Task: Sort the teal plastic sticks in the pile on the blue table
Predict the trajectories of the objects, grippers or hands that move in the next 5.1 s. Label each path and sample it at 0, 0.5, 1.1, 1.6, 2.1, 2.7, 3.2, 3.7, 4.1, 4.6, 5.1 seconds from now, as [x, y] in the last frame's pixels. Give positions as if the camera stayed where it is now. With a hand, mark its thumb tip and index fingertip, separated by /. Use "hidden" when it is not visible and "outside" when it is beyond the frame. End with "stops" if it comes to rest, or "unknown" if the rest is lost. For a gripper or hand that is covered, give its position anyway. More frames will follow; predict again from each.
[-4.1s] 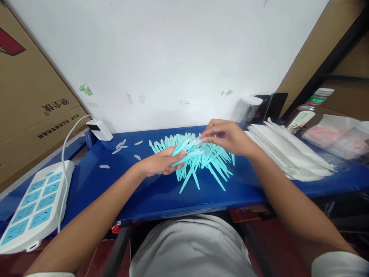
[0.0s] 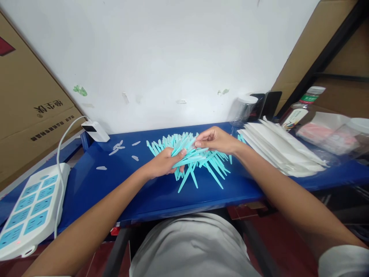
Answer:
small clear plastic cap: hidden hidden [231, 137] [230, 138] [215, 131] [196, 140] [202, 143] [200, 143] [196, 142] hidden hidden
left hand: [191, 150]/[182, 171] [192, 158]/[182, 178] [191, 152]/[183, 173] [188, 150]/[184, 170] stops
right hand: [196, 147]/[193, 146] [198, 157]/[199, 154] [229, 125]/[232, 127] [227, 140]/[229, 140] [215, 123]/[215, 126] [203, 139]/[196, 140] [201, 141]/[203, 142] [201, 144]/[201, 142] [199, 142]/[195, 144] [198, 147]/[197, 147] [198, 148]/[198, 147]

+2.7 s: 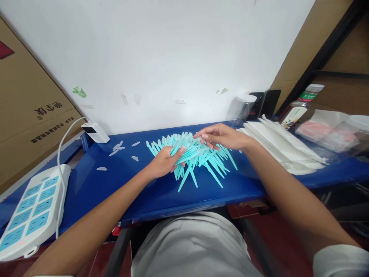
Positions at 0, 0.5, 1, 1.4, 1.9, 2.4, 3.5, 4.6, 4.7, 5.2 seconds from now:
bunch of teal plastic sticks: [183, 150] [183, 151] [183, 151] [182, 150] [182, 150] [182, 150] [180, 150] [177, 145] [177, 145] [181, 147]
small clear plastic cap: hidden hidden hidden hidden hidden hidden hidden [237, 150] [233, 150] [200, 133]
left hand: [187, 149]/[184, 167] [187, 148]/[183, 167] [186, 147]/[183, 167] [185, 147]/[181, 166] [188, 148]/[183, 167] [187, 147]/[183, 168] [186, 146]/[187, 160] [183, 142]/[184, 155] [183, 141]/[183, 155] [186, 144]/[180, 162]
right hand: [202, 139]/[195, 139] [200, 140]/[203, 142] [200, 144]/[201, 142] [198, 142]/[194, 143] [197, 147]/[196, 146] [197, 148]/[197, 147] [199, 139]/[199, 138] [238, 153]/[243, 152] [235, 153]/[238, 152] [204, 131]/[200, 130]

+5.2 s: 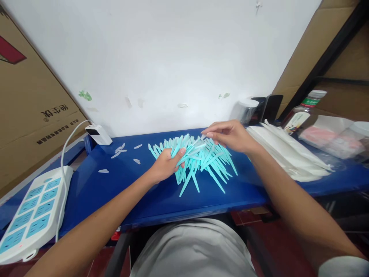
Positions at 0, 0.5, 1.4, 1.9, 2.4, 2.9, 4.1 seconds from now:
bunch of teal plastic sticks: [183, 150] [183, 149] [183, 149] [184, 151] [184, 151] [183, 149] [177, 146]
small clear plastic cap: [202, 136] [197, 142] [200, 140] [197, 145] hidden hidden hidden
left hand: [189, 147]/[182, 165] [186, 148]/[182, 166] [187, 147]/[182, 166] [189, 147]/[183, 166] [190, 152]/[183, 168] [188, 145]/[183, 164] [182, 143]/[182, 159]
right hand: [207, 135]/[203, 133] [200, 144]/[200, 140] [203, 141]/[202, 139] [199, 148]/[198, 144] [195, 154]/[195, 154] [202, 134]/[201, 136] [188, 148]/[188, 144]

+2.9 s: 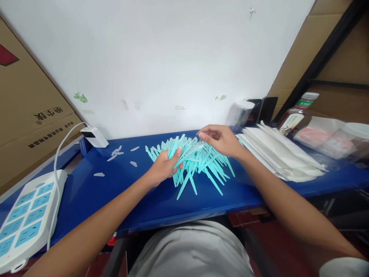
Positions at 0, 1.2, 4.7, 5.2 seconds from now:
bunch of teal plastic sticks: [180, 152] [174, 148] [172, 145] [173, 144]
left hand: [185, 148]/[180, 167] [179, 146]/[179, 162] [175, 146]/[175, 143] [175, 146]/[174, 144]
right hand: [198, 137]/[198, 138] [185, 151]/[185, 147] unknown

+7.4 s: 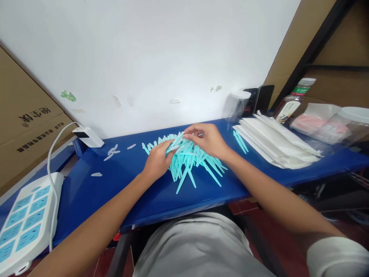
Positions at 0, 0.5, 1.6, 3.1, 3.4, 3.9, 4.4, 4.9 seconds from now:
bunch of teal plastic sticks: [174, 145] [170, 142] [168, 143] [170, 147] [169, 147] [159, 142] [174, 147] [177, 147]
teal plastic stick: hidden hidden hidden [177, 155] [182, 142] [203, 144] hidden hidden
left hand: [177, 147]/[179, 141] [174, 143]/[175, 148] [172, 138]/[175, 155] [183, 145]/[183, 153] [181, 143]/[181, 148] [174, 143]/[169, 151] [178, 154]/[171, 156] [180, 154]/[174, 156]
right hand: [184, 135]/[184, 135] [183, 137]/[178, 136] [177, 146]/[187, 145] [178, 142]/[181, 148] [183, 131]/[188, 137] [197, 142]/[212, 141] [202, 138]/[206, 137] [195, 149]/[197, 145]

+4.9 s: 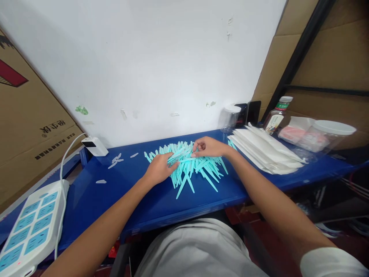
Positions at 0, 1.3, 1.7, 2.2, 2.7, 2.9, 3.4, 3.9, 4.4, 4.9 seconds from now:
bunch of teal plastic sticks: [178, 155] [173, 156] [169, 153] [171, 160] [172, 164] [173, 163] [172, 160] [176, 163] [176, 166] [178, 162]
left hand: [180, 162]/[175, 164] [182, 159]/[178, 168] [176, 153]/[178, 160] [182, 156]/[182, 165] [180, 155]/[186, 161] [182, 156]/[186, 162] [183, 157]/[183, 167] [190, 163]/[177, 175] [190, 163]/[175, 177] [193, 171]/[186, 162]
right hand: [194, 157]/[196, 154] [185, 153]/[187, 154] [185, 153]/[186, 154] [178, 153]/[184, 158] [178, 155]/[182, 156] [178, 155]/[183, 157] [177, 152]/[174, 144] [182, 146]/[170, 143] [178, 148]/[171, 155] [171, 157]/[177, 155]

